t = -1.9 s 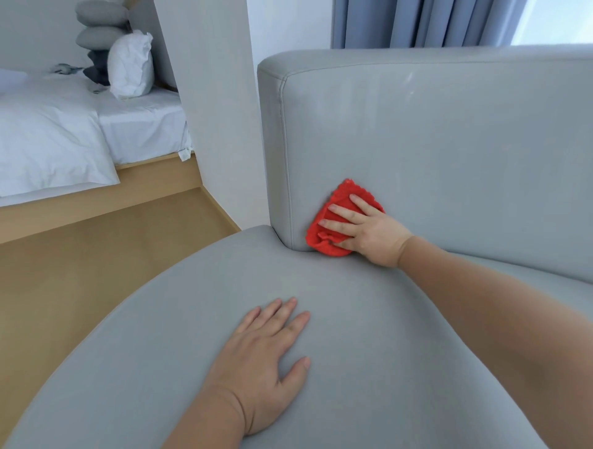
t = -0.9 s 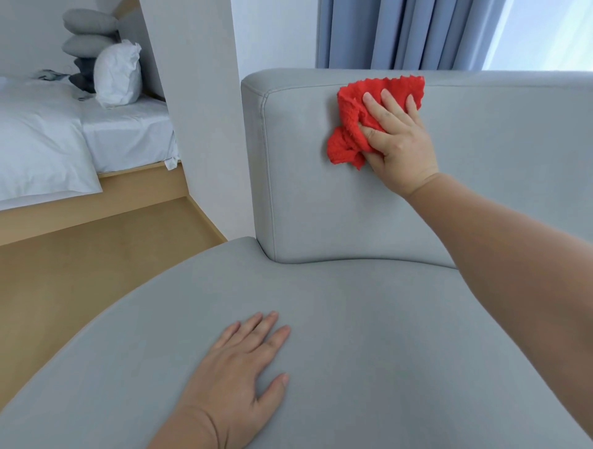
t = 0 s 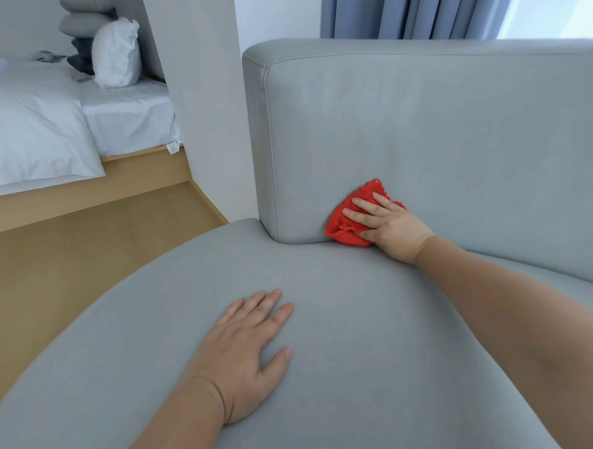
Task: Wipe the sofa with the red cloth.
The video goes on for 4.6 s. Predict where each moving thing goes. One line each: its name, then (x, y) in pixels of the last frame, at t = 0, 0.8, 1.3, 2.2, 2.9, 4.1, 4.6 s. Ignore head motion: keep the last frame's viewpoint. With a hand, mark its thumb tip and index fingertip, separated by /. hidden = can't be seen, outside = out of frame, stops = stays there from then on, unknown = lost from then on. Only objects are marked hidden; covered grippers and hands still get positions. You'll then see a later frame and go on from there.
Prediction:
red cloth: (361, 214) (453, 67) (449, 69) (417, 217) (506, 104) (463, 232) (530, 184)
left hand: (286, 348)/(293, 292) (285, 344)/(290, 296) (436, 331)/(417, 288) (443, 334)/(427, 286) (445, 336)/(427, 287) (445, 339)/(428, 290) (448, 340)/(429, 289)
right hand: (376, 241)/(364, 240) (454, 89)/(442, 70) (447, 85)/(433, 65) (434, 239)/(419, 239) (526, 132)/(505, 116) (475, 250)/(457, 247) (561, 207)/(545, 204)

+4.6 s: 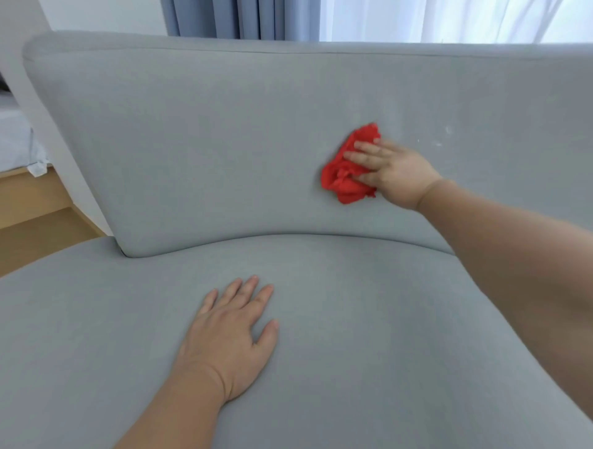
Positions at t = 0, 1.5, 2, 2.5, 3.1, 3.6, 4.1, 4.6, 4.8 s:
red cloth: (351, 165) (369, 171) (394, 206) (471, 68) (473, 123) (440, 230) (494, 169) (572, 85) (577, 82)
left hand: (272, 319)/(272, 274) (404, 309)/(394, 270) (405, 312)/(395, 271) (403, 311)/(394, 271) (404, 308)/(395, 270) (406, 314)/(396, 274) (402, 308)/(395, 269) (401, 308)/(395, 271) (406, 309)/(398, 274)
right hand: (376, 182)/(365, 181) (387, 201)/(372, 194) (414, 218)/(409, 219) (485, 92)/(465, 55) (488, 157)/(464, 141) (449, 247)/(431, 239) (529, 186)/(510, 179) (582, 116)/(551, 88) (584, 115)/(550, 89)

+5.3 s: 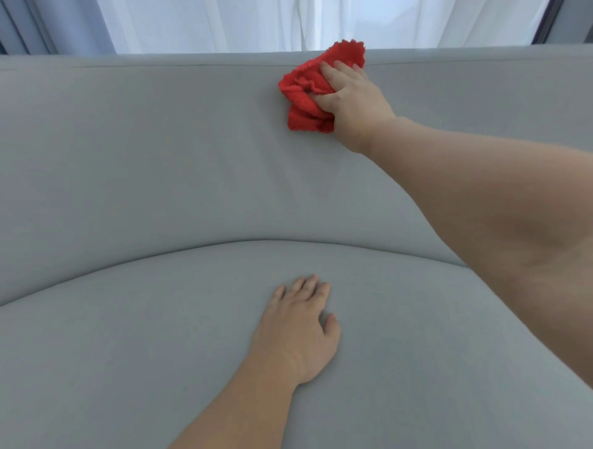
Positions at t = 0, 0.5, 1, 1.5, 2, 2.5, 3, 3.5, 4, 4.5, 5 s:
red cloth: (317, 86) (331, 167) (357, 215) (442, 85) (456, 89) (453, 103) (414, 238) (513, 131) (578, 88) (559, 134) (499, 251)
left hand: (331, 309)/(327, 274) (335, 307)/(330, 271) (334, 309)/(331, 272) (336, 307)/(333, 272) (345, 311)/(333, 290) (431, 328)/(426, 289) (429, 329)/(425, 290) (433, 327)/(428, 289) (431, 326)/(427, 288) (432, 325)/(428, 286) (437, 325)/(430, 287)
right hand: (335, 109)/(310, 90) (348, 190)/(335, 184) (372, 228)/(364, 224) (462, 113)/(435, 74) (460, 121)/(444, 86) (458, 145)/(440, 121) (424, 253)/(407, 248) (552, 149)/(515, 135) (587, 126)/(555, 89) (571, 172)/(540, 152) (504, 269)/(480, 262)

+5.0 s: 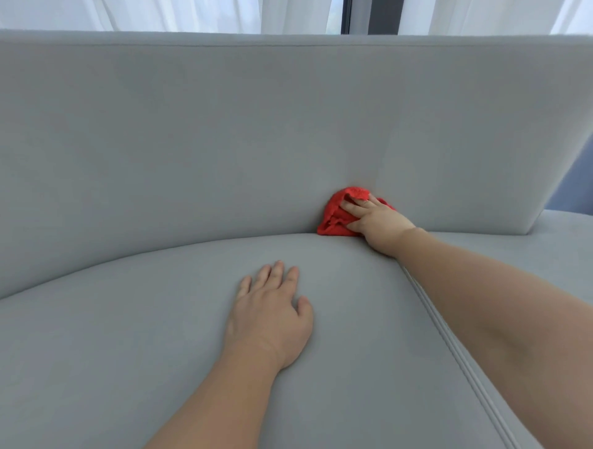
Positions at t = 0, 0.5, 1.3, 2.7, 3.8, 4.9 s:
red cloth: (347, 212) (342, 221) (425, 76) (429, 209) (519, 81) (534, 128)
left hand: (301, 290)/(293, 257) (342, 285)/(329, 257) (356, 271)/(337, 244) (399, 274)/(394, 245) (436, 268)/(424, 239) (450, 266)/(433, 236)
right hand: (352, 226)/(337, 226) (350, 233)/(333, 229) (451, 90)/(423, 72) (447, 232)/(438, 232) (510, 108)/(495, 75) (549, 151)/(510, 132)

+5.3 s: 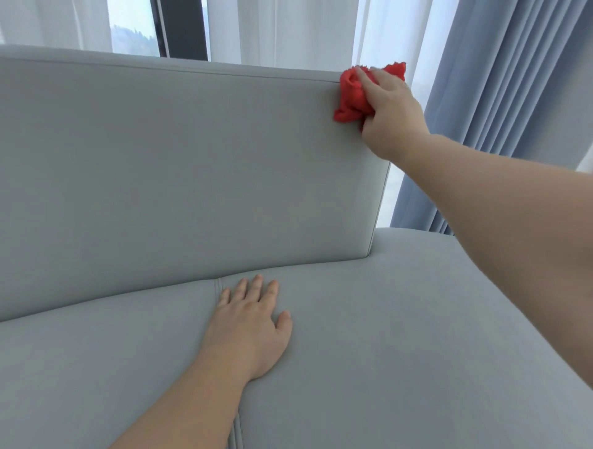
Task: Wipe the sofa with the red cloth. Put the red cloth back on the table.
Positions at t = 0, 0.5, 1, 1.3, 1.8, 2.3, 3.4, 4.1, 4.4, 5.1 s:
red cloth: (363, 92) (364, 163) (336, 253) (338, 272) hidden hidden hidden hidden hidden hidden
left hand: (283, 307)/(272, 273) (281, 305)/(271, 271) (281, 311)/(265, 280) (316, 313)/(278, 244) unknown
right hand: (370, 115)/(358, 68) (362, 197)/(363, 153) (352, 261)/(342, 252) (364, 282)/(334, 263) unknown

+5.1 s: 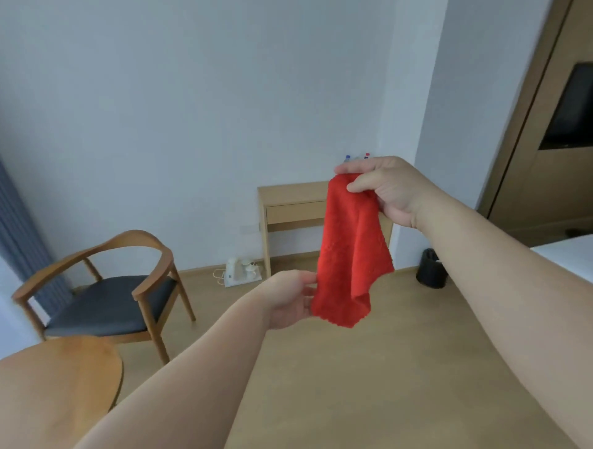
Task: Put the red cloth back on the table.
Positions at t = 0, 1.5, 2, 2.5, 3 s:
red cloth: (350, 250) (294, 186) (296, 175) (289, 182) (282, 188)
left hand: (323, 284)/(335, 287) (267, 177)/(270, 176) (274, 172)/(274, 171) (271, 179)/(272, 176) (264, 185)/(265, 183)
right hand: (346, 190)/(330, 172) (315, 176)/(313, 176) (311, 168)/(311, 169) (307, 178)/(303, 179) (295, 183)/(293, 183)

